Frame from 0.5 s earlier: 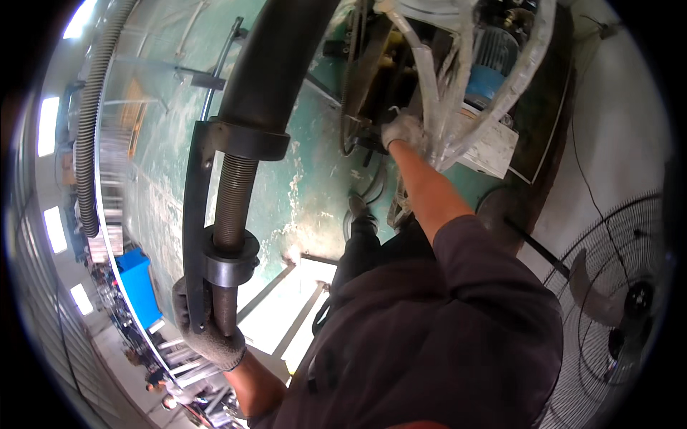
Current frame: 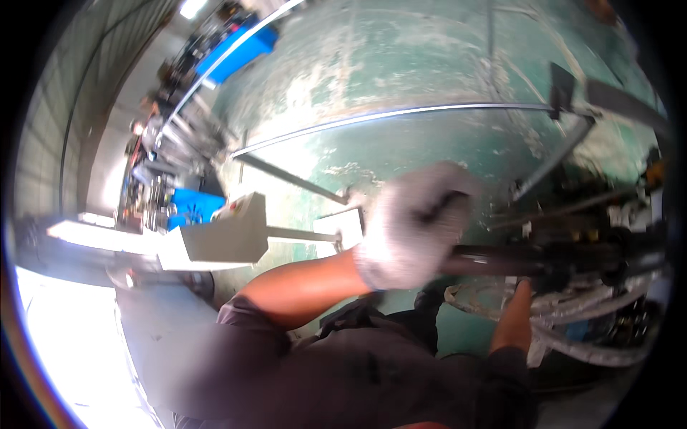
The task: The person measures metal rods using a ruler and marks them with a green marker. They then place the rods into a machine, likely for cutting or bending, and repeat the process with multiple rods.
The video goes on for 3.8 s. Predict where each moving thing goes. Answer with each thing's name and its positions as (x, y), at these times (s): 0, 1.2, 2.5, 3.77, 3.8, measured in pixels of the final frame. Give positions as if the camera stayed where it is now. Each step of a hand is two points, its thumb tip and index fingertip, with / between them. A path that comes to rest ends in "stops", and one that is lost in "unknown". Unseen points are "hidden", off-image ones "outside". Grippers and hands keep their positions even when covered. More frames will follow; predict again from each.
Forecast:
left hand: (453, 210)/(469, 198) (245, 297)/(250, 295) (211, 206)/(215, 207) (295, 87)/(298, 90) (299, 83)/(302, 86)
right hand: (546, 261)/(551, 264) (355, 290)/(368, 287) (261, 240)/(270, 248) (308, 92)/(310, 95) (313, 86)/(315, 90)

